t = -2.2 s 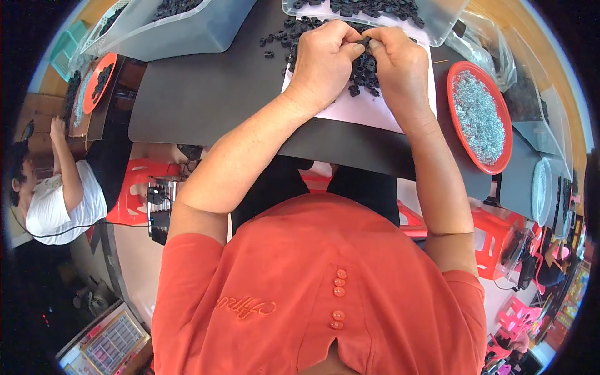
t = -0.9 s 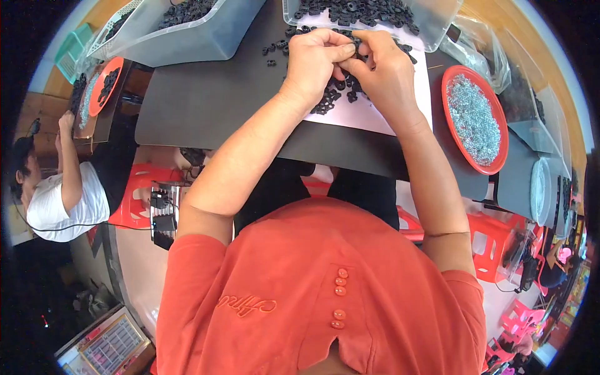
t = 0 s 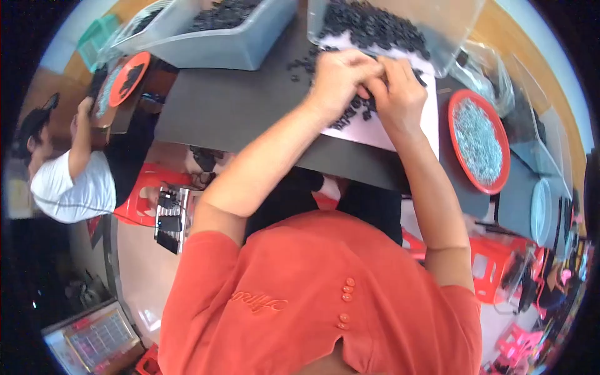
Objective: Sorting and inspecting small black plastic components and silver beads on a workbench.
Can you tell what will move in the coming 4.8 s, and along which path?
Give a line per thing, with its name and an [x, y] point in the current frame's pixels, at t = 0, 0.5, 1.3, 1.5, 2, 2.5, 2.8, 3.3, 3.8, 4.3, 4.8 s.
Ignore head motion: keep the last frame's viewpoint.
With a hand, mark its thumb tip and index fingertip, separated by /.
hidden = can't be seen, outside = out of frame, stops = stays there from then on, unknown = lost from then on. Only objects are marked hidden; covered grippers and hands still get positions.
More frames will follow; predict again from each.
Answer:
small black plastic component: hidden hidden hidden [398, 81] [389, 80] [383, 73] [386, 78] [390, 83] stops
left hand: [375, 63]/[377, 69] outside [390, 95]/[389, 87] [393, 87]/[391, 81] [388, 83]/[389, 81] [379, 77]/[378, 78] [380, 83]/[379, 81] [388, 89]/[388, 85] [388, 92]/[388, 88] stops
right hand: [372, 74]/[380, 60] [417, 52]/[426, 37] [428, 104]/[429, 100] [411, 115]/[413, 112] [412, 116]/[411, 112] [414, 123]/[415, 116] [412, 123]/[414, 117] [412, 119]/[411, 114] [411, 119]/[409, 115] stops

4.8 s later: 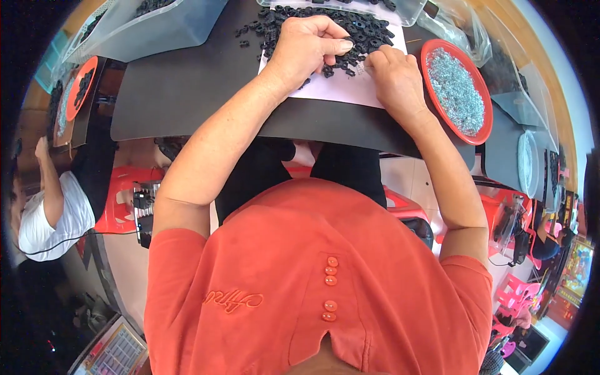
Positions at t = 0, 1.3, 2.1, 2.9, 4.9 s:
right hand: [375, 71]/[371, 67] [373, 73]/[367, 64] [375, 73]/[370, 67] [392, 78]/[393, 65] [377, 75]/[382, 68]

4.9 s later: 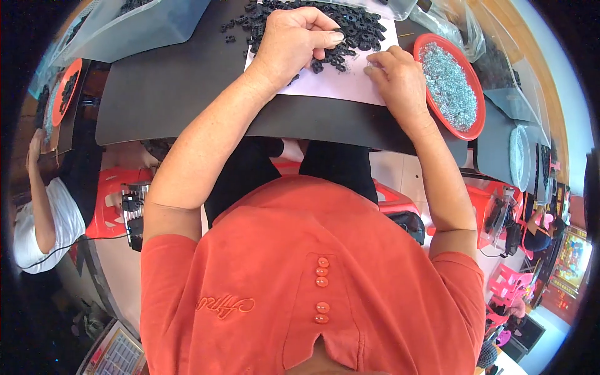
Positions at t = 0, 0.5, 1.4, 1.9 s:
small black plastic component: [339, 31] [340, 29] [320, 7] outside
left hand: [336, 36]/[336, 33] [337, 34]/[337, 32] outside [302, 0]/[303, 3]
right hand: [368, 70]/[372, 62] [365, 55]/[369, 49] [343, 42]/[342, 33] [322, 70]/[325, 67]

